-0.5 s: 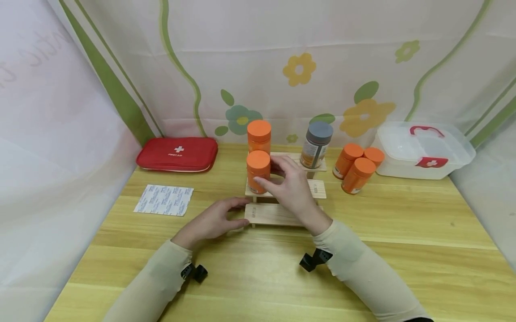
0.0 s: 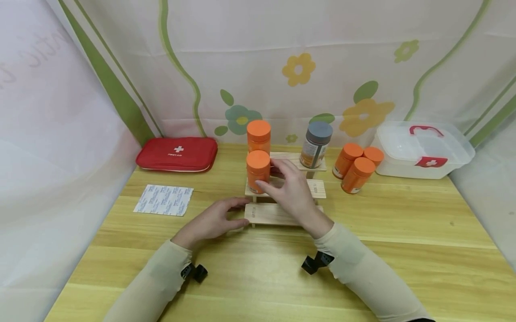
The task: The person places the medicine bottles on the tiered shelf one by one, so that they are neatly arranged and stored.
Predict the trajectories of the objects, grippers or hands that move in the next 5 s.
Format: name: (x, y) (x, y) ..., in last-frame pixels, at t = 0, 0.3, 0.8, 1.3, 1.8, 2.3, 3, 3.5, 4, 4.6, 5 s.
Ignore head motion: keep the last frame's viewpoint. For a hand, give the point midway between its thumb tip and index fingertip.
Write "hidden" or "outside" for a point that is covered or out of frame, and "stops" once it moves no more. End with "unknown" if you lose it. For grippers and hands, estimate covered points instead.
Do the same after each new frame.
right hand: (260, 172) (269, 173) (293, 174) (325, 177) (350, 182) (372, 181) (366, 170) (361, 170) (362, 170) (367, 171) (370, 170)

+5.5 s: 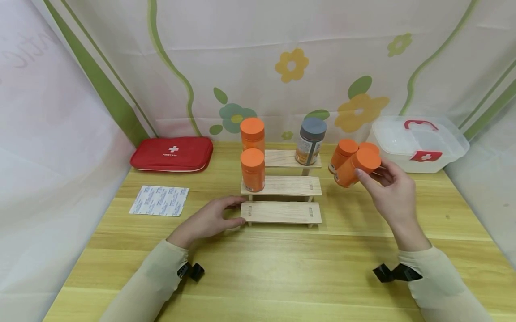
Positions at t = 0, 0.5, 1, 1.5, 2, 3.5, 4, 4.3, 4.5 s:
orange medicine bottle: (356, 168) (348, 167) (333, 167) (319, 169) (312, 171) stops
right hand: (366, 163) (359, 163) (341, 163) (327, 165) (316, 168) (314, 176) (338, 170) (355, 165) (367, 163)

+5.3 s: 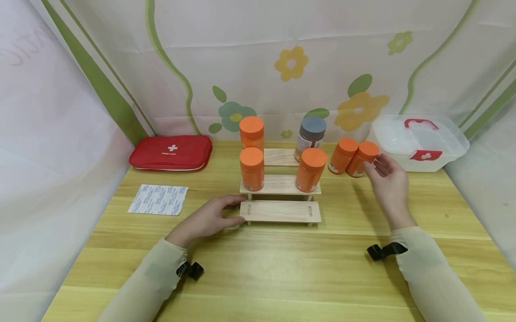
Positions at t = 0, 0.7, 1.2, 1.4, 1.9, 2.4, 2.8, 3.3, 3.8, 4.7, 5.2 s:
orange medicine bottle: (363, 159) (361, 160) (360, 160) (362, 161) (365, 163) (371, 167) (372, 171) (367, 178) (355, 189) (316, 199) (296, 200)
right hand: (377, 156) (368, 152) (368, 153) (369, 153) (375, 155) (382, 161) (383, 165) (380, 174) (369, 187) (328, 199) (305, 201)

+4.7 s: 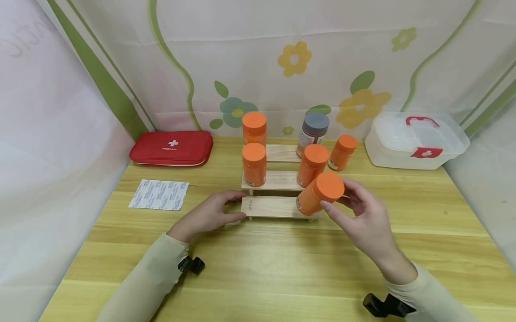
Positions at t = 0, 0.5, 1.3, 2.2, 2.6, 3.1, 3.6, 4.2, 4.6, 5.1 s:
orange medicine bottle: (319, 194) (299, 195) (270, 194) (253, 195) stops
right hand: (330, 195) (307, 196) (274, 193) (256, 193) (257, 194) (258, 197) (269, 198) (303, 192) (330, 183) (353, 165)

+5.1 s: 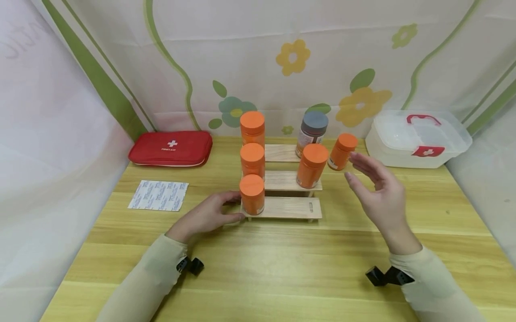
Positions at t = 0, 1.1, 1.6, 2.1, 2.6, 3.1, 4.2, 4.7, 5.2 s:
orange medicine bottle: (343, 152) (343, 152) (342, 151) (341, 151) (344, 154) (352, 159) (355, 187) (339, 195) (320, 198)
right hand: (353, 165) (354, 147) (350, 144) (348, 144) (353, 147) (362, 154) (368, 187) (350, 198) (331, 199)

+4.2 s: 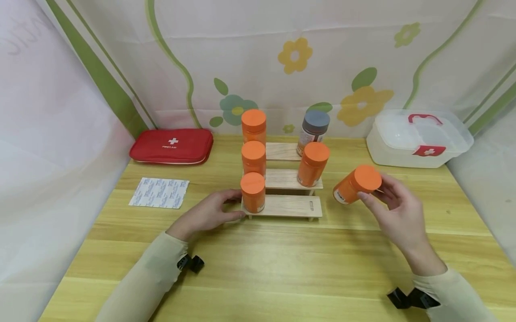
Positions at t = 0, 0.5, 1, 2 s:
orange medicine bottle: (356, 185) (340, 193) (321, 196) (313, 194)
right hand: (368, 186) (351, 197) (332, 197) (320, 195)

